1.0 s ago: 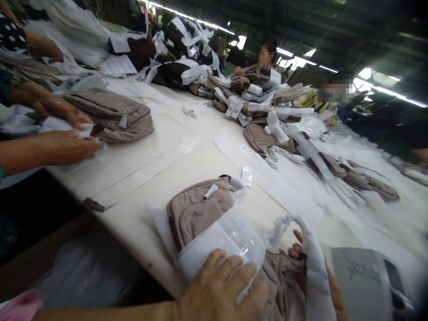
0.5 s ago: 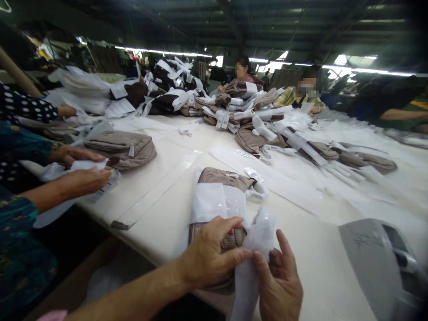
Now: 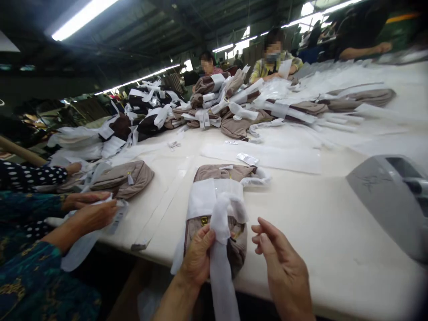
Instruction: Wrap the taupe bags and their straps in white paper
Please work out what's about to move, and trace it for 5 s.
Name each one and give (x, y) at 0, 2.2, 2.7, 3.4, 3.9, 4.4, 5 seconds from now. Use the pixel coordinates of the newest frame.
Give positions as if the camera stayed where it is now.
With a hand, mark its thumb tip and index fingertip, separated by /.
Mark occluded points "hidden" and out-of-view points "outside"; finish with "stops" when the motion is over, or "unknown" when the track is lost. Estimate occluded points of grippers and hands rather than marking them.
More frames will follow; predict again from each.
taupe bag with paper band and wrapped straps: (215, 212) (209, 211) (210, 211) (210, 206) (206, 208) (208, 207) (213, 206)
white wrapping paper strip: (221, 250) (232, 233) (231, 237) (228, 237) stops
small piece of clear tape: hidden outside outside (330, 237) (238, 223) (235, 221) hidden
left hand: (218, 230)/(224, 230) (238, 230)/(236, 223) (237, 231)/(233, 222) (229, 223)/(235, 221) (226, 224)/(235, 220) (225, 226)/(233, 220) (228, 225)/(231, 219)
right hand: (264, 238)/(260, 221) outside outside (249, 230)/(260, 238) (237, 223)/(249, 231) (234, 223)/(251, 227) (242, 213)/(237, 213)

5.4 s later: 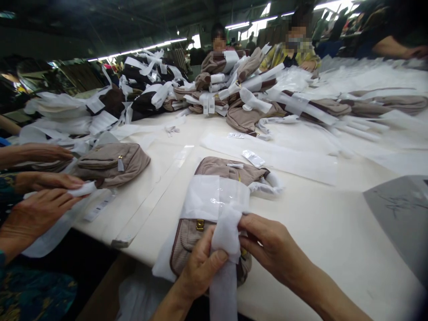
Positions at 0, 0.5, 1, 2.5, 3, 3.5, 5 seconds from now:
taupe bag with paper band and wrapped straps: (213, 212) (216, 206) (209, 211) (224, 229) (218, 243) (226, 234) (239, 242)
white wrapping paper strip: (225, 254) (226, 245) (235, 261) hidden hidden hidden hidden
left hand: (225, 251)/(229, 228) (223, 256)/(212, 210) (241, 273)/(226, 216) (190, 197)/(191, 189) (173, 231)/(175, 222) (203, 198)/(204, 183) (207, 202)/(207, 193)
right hand: (241, 236)/(240, 240) (240, 249)/(227, 254) (228, 269)/(226, 268) unknown

